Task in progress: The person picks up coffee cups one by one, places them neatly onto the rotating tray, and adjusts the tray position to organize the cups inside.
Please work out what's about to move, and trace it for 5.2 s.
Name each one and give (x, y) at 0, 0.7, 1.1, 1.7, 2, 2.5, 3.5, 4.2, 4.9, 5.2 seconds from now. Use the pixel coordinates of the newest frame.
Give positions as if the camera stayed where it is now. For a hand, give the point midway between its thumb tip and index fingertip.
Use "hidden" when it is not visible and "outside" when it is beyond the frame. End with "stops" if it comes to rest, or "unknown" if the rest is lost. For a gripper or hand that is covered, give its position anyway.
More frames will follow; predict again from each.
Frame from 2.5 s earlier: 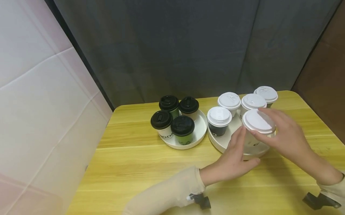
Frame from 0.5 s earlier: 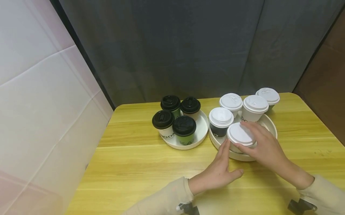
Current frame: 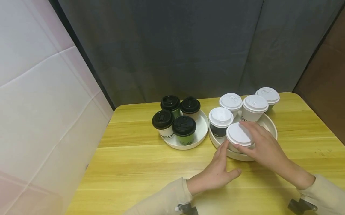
white paper cup with white lid: (239, 138) (239, 138) (239, 138) (239, 138) (239, 138) (236, 137) (225, 129) (223, 126) (222, 123) (222, 123)
dark paper cup with white lid: (220, 122) (220, 122) (220, 122) (220, 122) (220, 122) (220, 119) (224, 109) (226, 106) stops
white paper cup with white lid: (231, 105) (231, 105) (231, 105) (231, 105) (231, 105) (234, 104) (244, 106) (249, 107) stops
white paper cup with white lid: (254, 109) (254, 109) (254, 109) (254, 109) (254, 109) (257, 110) (266, 118) (268, 122) stops
left hand: (226, 152) (216, 146) (222, 157) (244, 177) (246, 175) (241, 174) (228, 163) (221, 160) (217, 158) (216, 157)
right hand: (230, 133) (245, 127) (253, 140) (252, 149) (253, 148) (253, 149) (249, 154) (245, 156) (244, 157) (247, 149)

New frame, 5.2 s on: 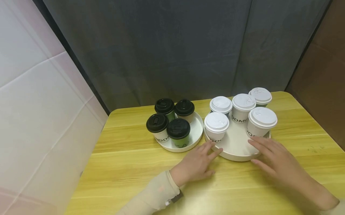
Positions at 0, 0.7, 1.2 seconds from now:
left hand: (211, 159) (240, 133) unknown
right hand: (241, 150) (259, 102) unknown

